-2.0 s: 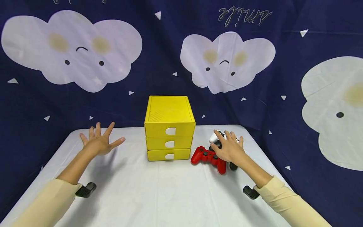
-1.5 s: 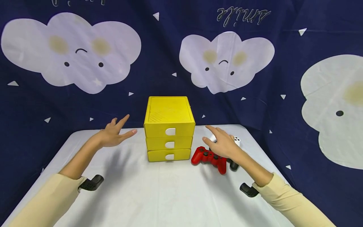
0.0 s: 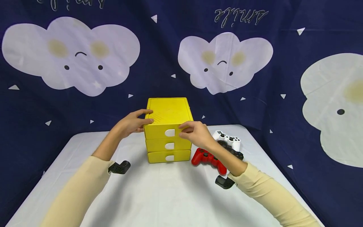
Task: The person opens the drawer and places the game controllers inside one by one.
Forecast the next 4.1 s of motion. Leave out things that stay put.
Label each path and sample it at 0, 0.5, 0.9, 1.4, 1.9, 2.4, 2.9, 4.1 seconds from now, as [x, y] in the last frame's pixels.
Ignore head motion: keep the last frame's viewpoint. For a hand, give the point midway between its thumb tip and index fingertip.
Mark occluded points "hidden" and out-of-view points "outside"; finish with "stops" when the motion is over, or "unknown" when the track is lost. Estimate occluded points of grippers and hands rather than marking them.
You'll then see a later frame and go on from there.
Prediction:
yellow drawer with white handle: [168, 131] [168, 131] [168, 132] [167, 133] [167, 137] [168, 144] [169, 155] [169, 161]
right hand: [179, 132] [173, 131] [173, 131] [173, 133] [173, 138] [175, 146] [177, 158] [178, 160]

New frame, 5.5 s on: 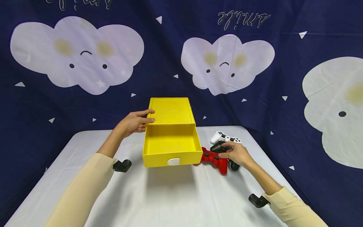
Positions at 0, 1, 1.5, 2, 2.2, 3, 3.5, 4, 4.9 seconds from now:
red game controller: [212, 158] [212, 158] [211, 157] [209, 157] [210, 154] [218, 131] [212, 120] [189, 128] [172, 140]
right hand: [221, 151] [217, 159] [215, 159] [214, 159] [216, 156] [226, 132] [219, 120] [196, 125] [177, 139]

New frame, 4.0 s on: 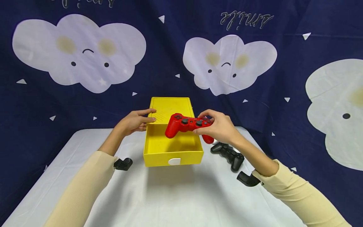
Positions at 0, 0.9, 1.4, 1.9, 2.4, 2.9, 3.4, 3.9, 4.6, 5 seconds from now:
red game controller: [190, 124] [172, 138] [173, 139] [172, 140] [171, 140] [171, 135] stops
right hand: [197, 125] [177, 139] [177, 141] [177, 142] [177, 142] [179, 136] [186, 140] [190, 139] [188, 134] [187, 134]

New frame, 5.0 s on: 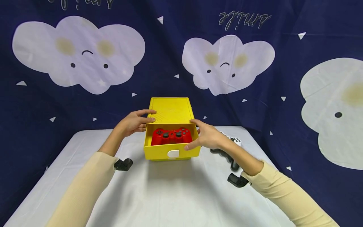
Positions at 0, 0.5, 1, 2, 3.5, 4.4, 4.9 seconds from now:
yellow drawer with white handle: [172, 152] [172, 145] [172, 138] [172, 131] stops
right hand: [187, 134] [187, 131] [187, 129] [187, 126] [190, 126] [178, 142] [174, 145]

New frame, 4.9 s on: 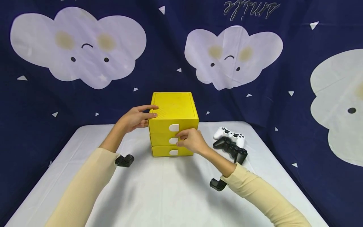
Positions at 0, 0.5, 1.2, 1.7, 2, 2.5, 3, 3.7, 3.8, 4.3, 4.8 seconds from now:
yellow drawer with white handle: [173, 139] [173, 139] [173, 142] [173, 146] [173, 150] [173, 156] [173, 162] stops
right hand: [176, 141] [176, 140] [177, 142] [178, 147] [179, 152] [179, 159] [180, 166] [180, 166] [180, 167] [180, 168] [184, 162]

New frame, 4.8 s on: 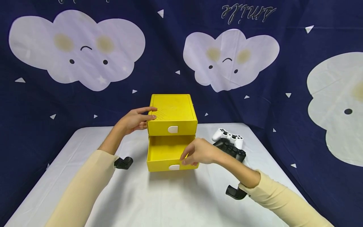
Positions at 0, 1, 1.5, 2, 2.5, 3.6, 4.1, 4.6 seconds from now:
right hand: [183, 164] [211, 144] [224, 143] [234, 144] [239, 148] [237, 153] stops

